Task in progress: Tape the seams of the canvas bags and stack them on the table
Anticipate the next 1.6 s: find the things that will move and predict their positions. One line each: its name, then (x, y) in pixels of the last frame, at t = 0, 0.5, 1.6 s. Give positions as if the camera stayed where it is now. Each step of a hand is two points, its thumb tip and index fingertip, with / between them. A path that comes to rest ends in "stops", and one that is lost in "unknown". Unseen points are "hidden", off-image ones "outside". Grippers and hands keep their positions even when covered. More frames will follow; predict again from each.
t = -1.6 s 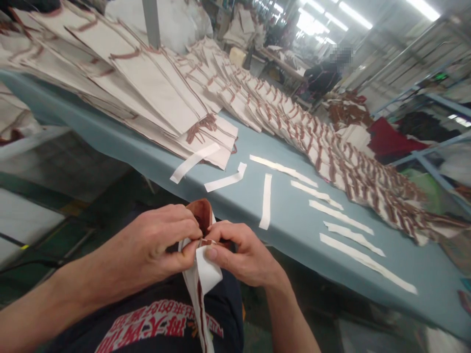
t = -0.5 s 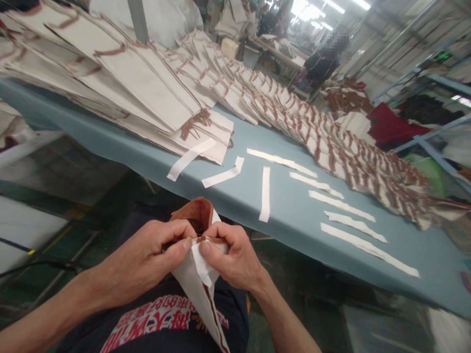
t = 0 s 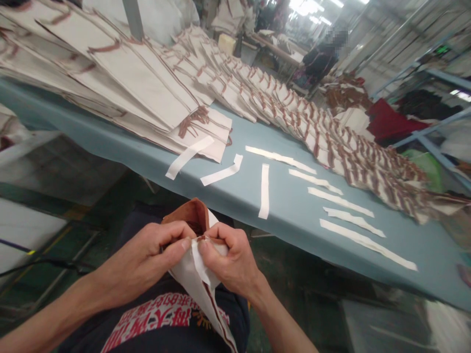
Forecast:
cream canvas bag with brown trim: (197, 270) (196, 272) (186, 264)
white tape strip: (200, 263) (199, 265) (187, 256)
left hand: (192, 239)/(188, 264) (191, 242)/(186, 260) (177, 237)/(175, 253)
right hand: (199, 245)/(208, 252) (196, 246)/(205, 253) (187, 246)/(200, 244)

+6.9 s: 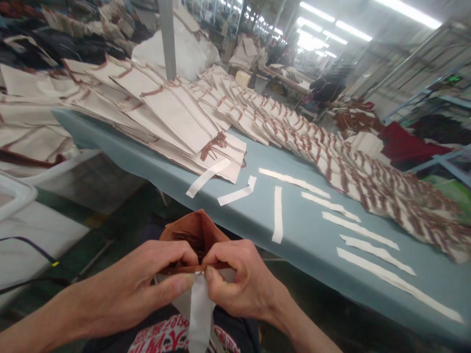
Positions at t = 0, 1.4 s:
left hand: (190, 268)/(187, 282) outside
right hand: (213, 276)/(209, 285) (207, 242)/(206, 237)

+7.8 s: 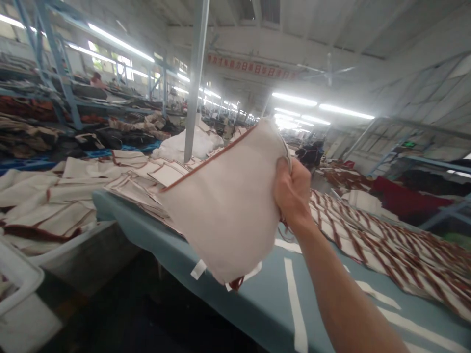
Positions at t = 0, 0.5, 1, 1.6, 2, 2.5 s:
cream canvas bag with brown trim: (228, 201) (185, 185) (189, 188) stops
cream canvas bag with brown trim: hidden hidden outside (219, 351) outside outside
right hand: (284, 152)/(281, 173) (196, 196)/(201, 191) outside outside outside outside

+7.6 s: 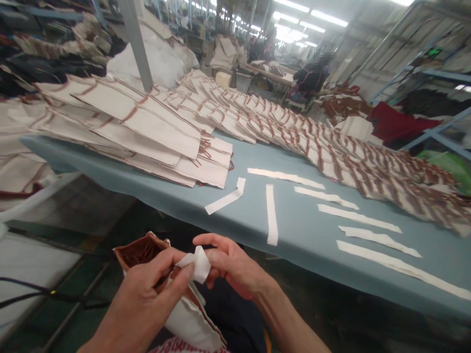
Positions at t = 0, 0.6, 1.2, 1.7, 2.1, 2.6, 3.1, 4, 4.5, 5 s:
cream canvas bag with brown trim: (177, 302) (164, 309) (162, 306) (148, 303) (149, 293) (151, 285) (147, 288) (159, 295) (147, 292) (142, 319)
white tape strip: (197, 263) (197, 271) (176, 259) (171, 273) (170, 293) (170, 281) (167, 282) (179, 301) (173, 330) (170, 333)
left hand: (195, 265)/(192, 282) (179, 268)/(174, 278) (164, 280)/(170, 266) (157, 295)/(157, 318) (159, 276)/(166, 298) (164, 266)/(166, 296) (161, 267)/(162, 296) (162, 281)/(167, 290) (155, 290)/(154, 321) (158, 288)/(164, 308)
right hand: (206, 257)/(188, 246) (211, 242)/(208, 247) (171, 254)/(176, 263) (167, 264)/(178, 277) (163, 286)/(181, 302) (166, 275)/(180, 289) (162, 271)/(176, 285) (160, 273)/(181, 286) (155, 305)/(165, 309) (144, 304)/(175, 300)

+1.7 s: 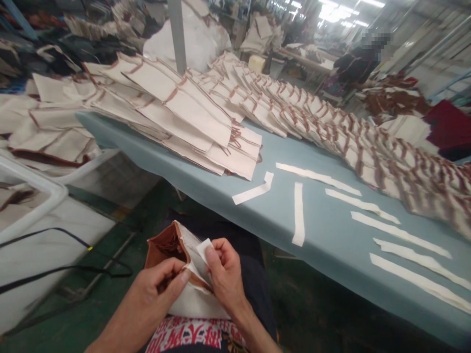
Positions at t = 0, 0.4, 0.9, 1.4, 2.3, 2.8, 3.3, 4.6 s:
cream canvas bag with brown trim: (184, 275) (190, 267) (193, 260) (190, 262) (200, 270) (189, 265) (186, 288) (200, 292)
white tape strip: (205, 252) (209, 271) (210, 260) (207, 260) (218, 279) (213, 304) (210, 306) (214, 325)
left hand: (193, 269)/(190, 289) (199, 253)/(202, 274) (206, 245)/(205, 272) (204, 246)/(202, 272) (203, 258)/(203, 267) (195, 265)/(194, 292) (199, 264)/(201, 283) unknown
right hand: (204, 244)/(209, 257) (207, 264)/(217, 281) (206, 253)/(217, 269) (203, 249)/(214, 264) (204, 252)/(219, 267) (204, 280)/(201, 283) (193, 276)/(210, 277) (203, 284)/(224, 292)

